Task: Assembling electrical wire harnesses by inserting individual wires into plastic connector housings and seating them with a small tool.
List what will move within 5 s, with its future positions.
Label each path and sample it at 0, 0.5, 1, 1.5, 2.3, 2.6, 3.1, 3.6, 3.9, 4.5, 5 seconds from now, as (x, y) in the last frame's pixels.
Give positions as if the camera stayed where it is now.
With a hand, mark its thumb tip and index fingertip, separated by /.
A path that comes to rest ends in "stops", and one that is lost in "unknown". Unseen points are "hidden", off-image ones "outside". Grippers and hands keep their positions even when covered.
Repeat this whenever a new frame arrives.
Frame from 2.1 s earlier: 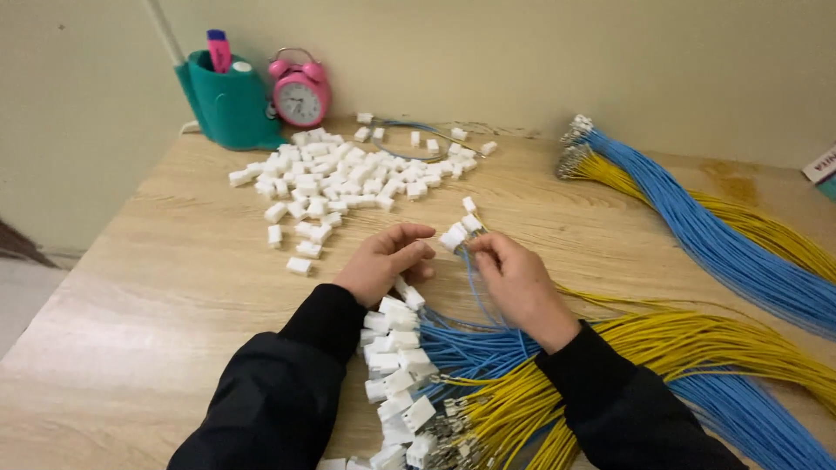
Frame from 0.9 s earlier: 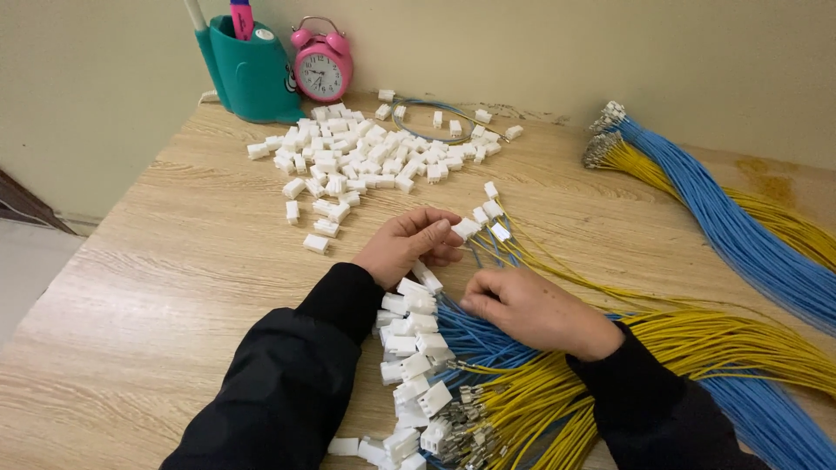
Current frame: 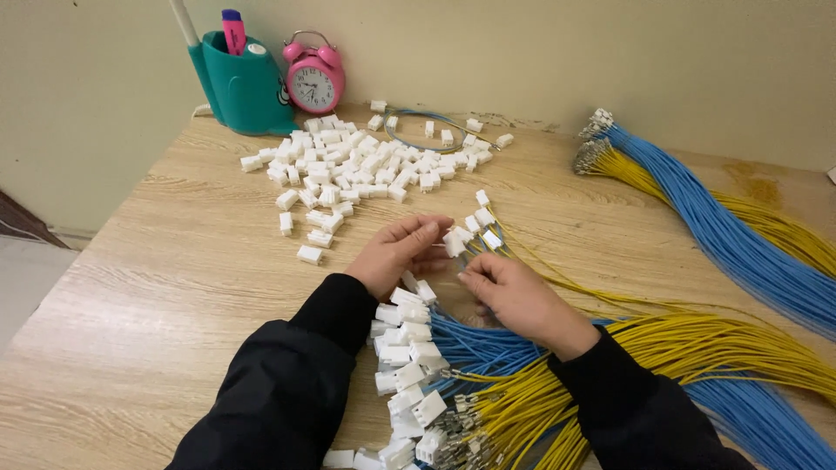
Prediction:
yellow wire with metal terminal: hidden (471, 377) (473, 376) (486, 258) (474, 258) (473, 255) (468, 256) stops
left hand: (436, 228)/(449, 224) (445, 245)/(451, 233) (446, 244)/(452, 233) (442, 246)/(448, 235) (442, 243)/(449, 237) (442, 243)/(450, 235) (442, 244)/(448, 234) (444, 248)/(451, 237) (447, 249)/(453, 238) stops
right hand: (465, 275)/(465, 286) (472, 279)/(467, 275) (483, 378)/(496, 373) (500, 268)/(492, 271) (488, 265)/(485, 276) (486, 262)/(485, 272) (485, 262)/(484, 270) (481, 260)/(478, 269) stops

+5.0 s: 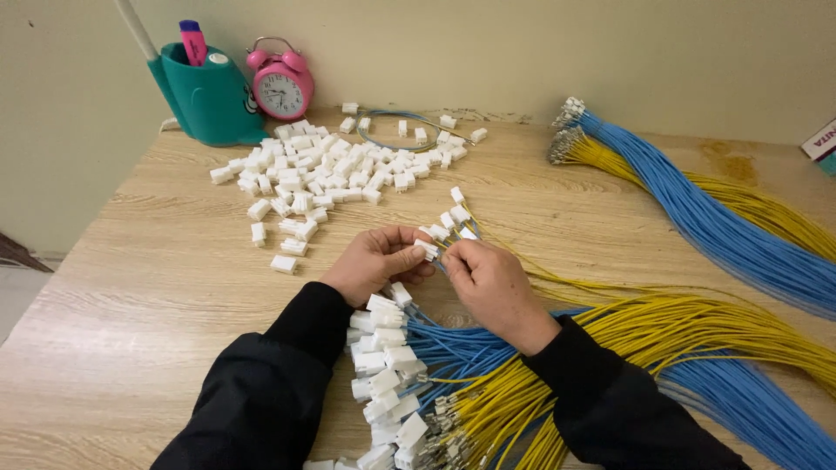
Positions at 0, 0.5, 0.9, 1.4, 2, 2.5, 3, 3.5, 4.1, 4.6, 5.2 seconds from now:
white connector with blue wire: (401, 295) (401, 295) (401, 295) (391, 291) (416, 239) stops
yellow wire with metal terminal: hidden hidden hidden hidden hidden hidden (471, 389) (459, 380) (472, 291) (439, 247) (445, 244)
left hand: (426, 254)/(431, 244) (424, 247)/(427, 236) (423, 241)/(421, 224) (414, 233)/(419, 234) (412, 233)/(426, 234) (411, 240)/(427, 225) (415, 243)/(425, 226) stops
right hand: (447, 257)/(447, 267) (454, 243)/(446, 237) (431, 304)/(426, 297) (440, 306)/(441, 315) (454, 274)/(453, 283) (460, 315)/(468, 314) (482, 399)/(490, 386) (466, 380)/(483, 371) (484, 304)/(474, 303) (449, 254)/(448, 248) (452, 251)/(459, 247)

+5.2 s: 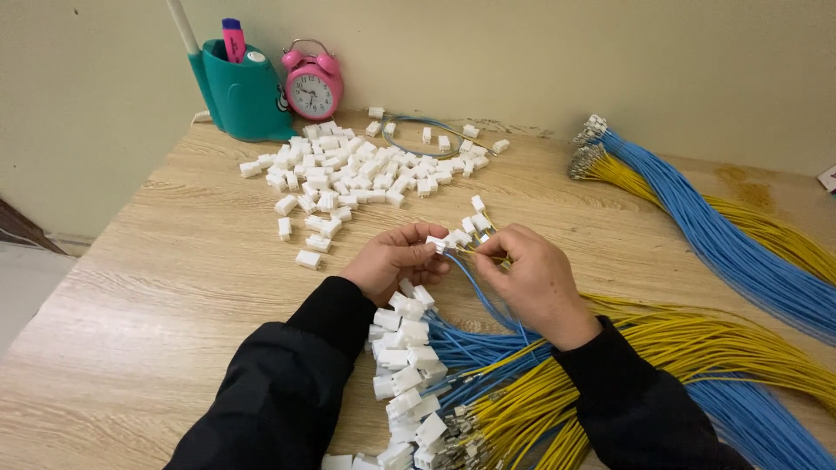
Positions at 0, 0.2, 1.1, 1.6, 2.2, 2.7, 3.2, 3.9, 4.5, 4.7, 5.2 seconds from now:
bunch of blue and yellow wires with white connectors: (473, 226) (473, 226) (473, 226) (473, 226) (473, 226) (473, 226) (473, 226) (511, 217) (531, 217) stops
white connector with blue wire: hidden hidden hidden hidden hidden (423, 297) (423, 297) (423, 297) (424, 297) (411, 278) (430, 259)
left hand: (435, 248)/(443, 235) (435, 248)/(443, 236) (440, 252)/(446, 238) (439, 246)/(450, 238) (445, 257)/(451, 245) (445, 243)/(450, 239) (440, 247)/(446, 232) (447, 262)/(457, 250) (437, 288)/(434, 288) (427, 290)/(437, 284) (429, 250)/(438, 242)
right hand: (474, 258)/(481, 254) (473, 260)/(481, 261) (470, 263)/(471, 265) (465, 259)/(465, 261) (460, 260)/(461, 261) (495, 305)/(491, 302) (492, 345)/(499, 338) (495, 261)/(498, 260) (497, 259)/(499, 260) (497, 260)/(499, 262) (493, 260)/(492, 260)

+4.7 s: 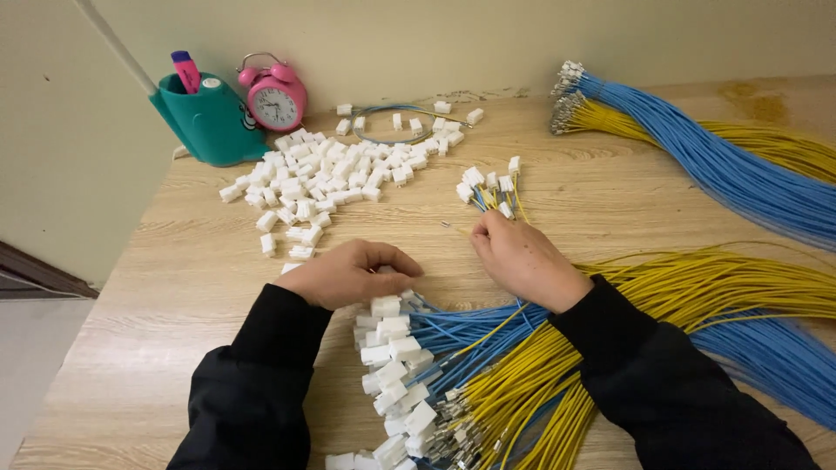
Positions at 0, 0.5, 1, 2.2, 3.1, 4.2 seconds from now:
white connector with blue wire: (388, 272) (410, 247) (414, 236) (421, 235) (431, 241) (434, 240)
yellow wire with metal terminal: (460, 230) (456, 233) (443, 244) stops
left hand: (406, 280)/(420, 272) (408, 239)/(418, 228) (410, 241)/(420, 223) (411, 231)/(427, 227) (424, 239)/(433, 231) (426, 236)/(435, 230)
right hand: (478, 236)/(482, 238) (472, 237)/(473, 237) (459, 240)/(456, 238) (456, 237)/(457, 235) (453, 242)/(454, 244) (454, 235)/(450, 235)

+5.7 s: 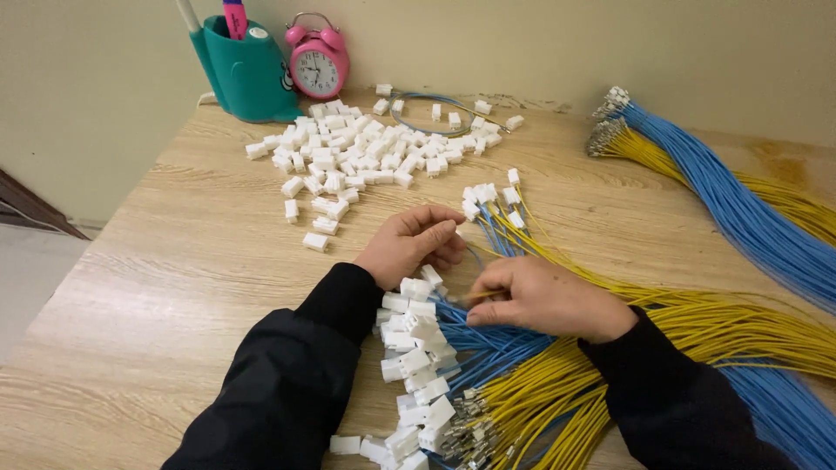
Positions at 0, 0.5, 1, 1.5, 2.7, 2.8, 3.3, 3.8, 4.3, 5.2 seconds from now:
white connector with blue wire: (415, 287) (440, 232) (441, 225) (447, 224) (448, 224) (449, 224) (451, 224) (459, 233) (458, 235) (465, 224)
white connector with blue wire: (421, 308) (439, 252) (443, 245) (440, 248) (438, 246) (439, 245) (443, 244) (448, 252) (446, 254) (441, 233)
yellow wire with metal terminal: (475, 296) (484, 262) (483, 239) (477, 238) (477, 238) (478, 239) (476, 238) (475, 240) (475, 242) (488, 238)
left hand: (453, 224)/(460, 219) (427, 201)/(462, 225) (450, 227)/(461, 218) (447, 225)/(459, 215) (446, 221)/(455, 216) (446, 222)/(455, 215) (449, 228)/(454, 218) (458, 236)/(460, 226) (461, 240)/(462, 228) (448, 241)/(457, 220)
right hand: (468, 319)/(473, 309) (481, 277)/(488, 284) (491, 239)/(486, 252) (487, 245)/(486, 240) (493, 240)/(486, 248) (492, 238)/(486, 248) (488, 240)/(490, 253) (482, 241)/(485, 252) (481, 242)/(483, 254) (499, 254)/(498, 244)

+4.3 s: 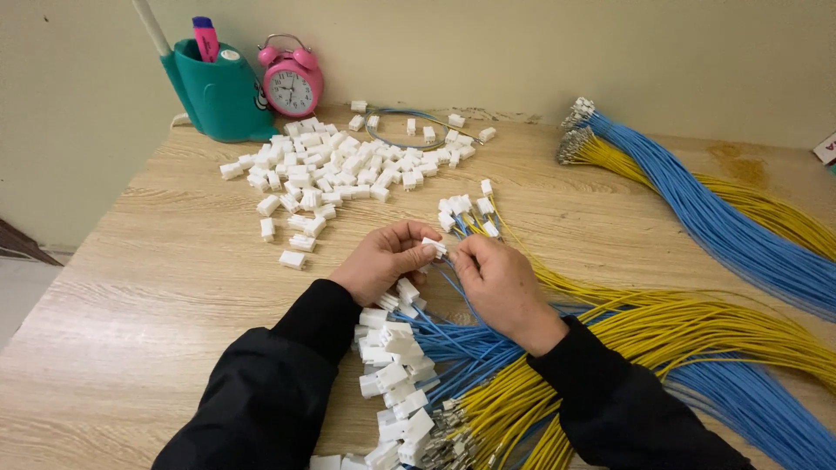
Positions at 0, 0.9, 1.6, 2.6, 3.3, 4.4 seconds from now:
white connector with blue wire: (423, 266) (417, 245) (419, 242) (427, 244) (430, 251) (437, 256)
yellow wire with metal terminal: hidden hidden (474, 395) (466, 265) (448, 259) (447, 261)
left hand: (436, 252)/(437, 240) (424, 254)/(433, 232) (429, 246)/(435, 234) (427, 248)/(435, 233) (425, 239)/(434, 243) (433, 248)/(436, 251)
right hand: (456, 254)/(458, 265) (473, 264)/(473, 254) (480, 399)/(488, 387) (471, 275)/(464, 274) (458, 266)/(458, 263) (450, 267)/(455, 273)

